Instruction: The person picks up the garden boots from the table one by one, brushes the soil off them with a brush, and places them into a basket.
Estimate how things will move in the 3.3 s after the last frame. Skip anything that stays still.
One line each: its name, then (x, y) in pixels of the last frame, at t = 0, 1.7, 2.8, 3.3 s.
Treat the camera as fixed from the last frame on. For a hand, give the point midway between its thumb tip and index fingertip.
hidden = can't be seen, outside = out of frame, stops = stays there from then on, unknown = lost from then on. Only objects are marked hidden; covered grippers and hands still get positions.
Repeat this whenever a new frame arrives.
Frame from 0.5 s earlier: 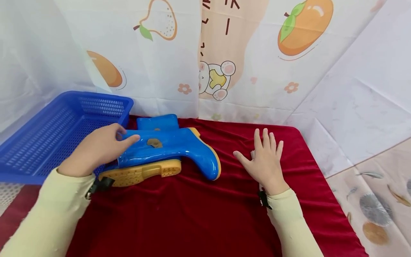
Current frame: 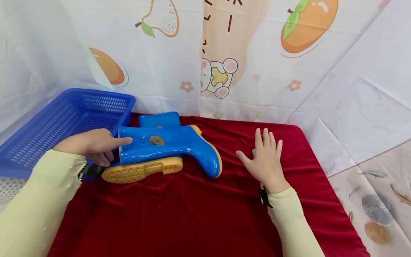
left hand: (119, 144) (127, 134) (155, 134) unknown

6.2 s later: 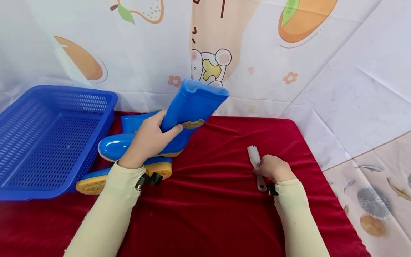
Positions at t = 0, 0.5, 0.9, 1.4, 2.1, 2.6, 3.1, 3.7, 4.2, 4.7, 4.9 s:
pink scrubbing brush: (256, 166) (249, 155) (252, 130) (241, 117) (221, 126) (215, 128) (211, 132) (215, 132) (210, 133) stops
right hand: (259, 175) (254, 161) (251, 137) (244, 127) (227, 131) (221, 133) (217, 136) (221, 136) (216, 138) stops

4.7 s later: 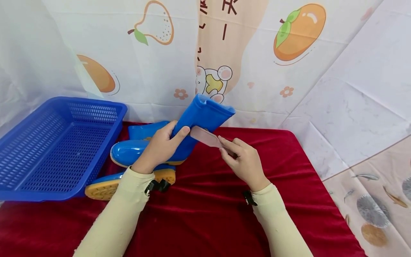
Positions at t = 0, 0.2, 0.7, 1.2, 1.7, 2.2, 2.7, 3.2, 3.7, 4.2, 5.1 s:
left hand: (186, 129) (185, 127) (182, 123) (181, 124) (181, 126) (178, 123) (176, 122) (183, 127) (177, 123) (179, 124) (180, 125)

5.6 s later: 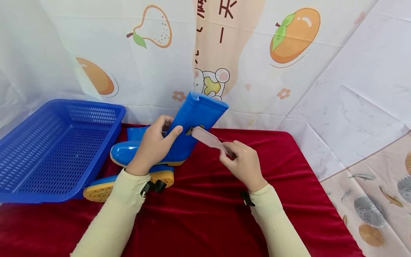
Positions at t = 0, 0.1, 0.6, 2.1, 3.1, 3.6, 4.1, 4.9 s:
pink scrubbing brush: (214, 141) (214, 141) (210, 142) (214, 143) (214, 144) (212, 144) (220, 137) (234, 129)
right hand: (221, 150) (221, 150) (217, 150) (221, 153) (221, 154) (219, 154) (225, 151) (234, 140)

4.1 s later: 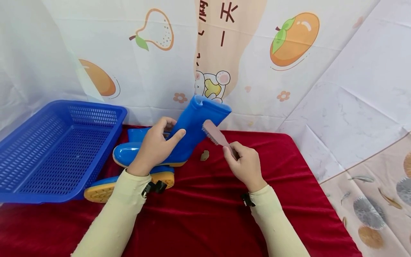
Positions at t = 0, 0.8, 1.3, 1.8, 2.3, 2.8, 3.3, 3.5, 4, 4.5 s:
blue rubber boot with yellow sole: (182, 136) (183, 137) (183, 136) (185, 132) (190, 140) (186, 139) (186, 137) (185, 141) (197, 141) (196, 139)
pink scrubbing brush: (220, 138) (234, 131) (236, 131) (239, 129) (246, 129) (241, 130) (240, 130) (238, 131) (227, 136) (223, 138)
left hand: (178, 127) (181, 130) (178, 131) (171, 123) (172, 124) (170, 127) (172, 125) (173, 126) (185, 141) (198, 142)
right hand: (226, 152) (234, 142) (236, 142) (238, 140) (243, 140) (239, 141) (238, 140) (236, 141) (226, 145) (224, 146)

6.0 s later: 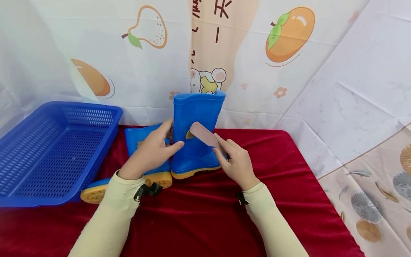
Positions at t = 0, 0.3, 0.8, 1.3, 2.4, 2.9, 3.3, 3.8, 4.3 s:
left hand: (179, 128) (177, 124) (176, 125) (172, 122) (172, 123) (172, 123) (173, 124) (172, 123) (175, 126)

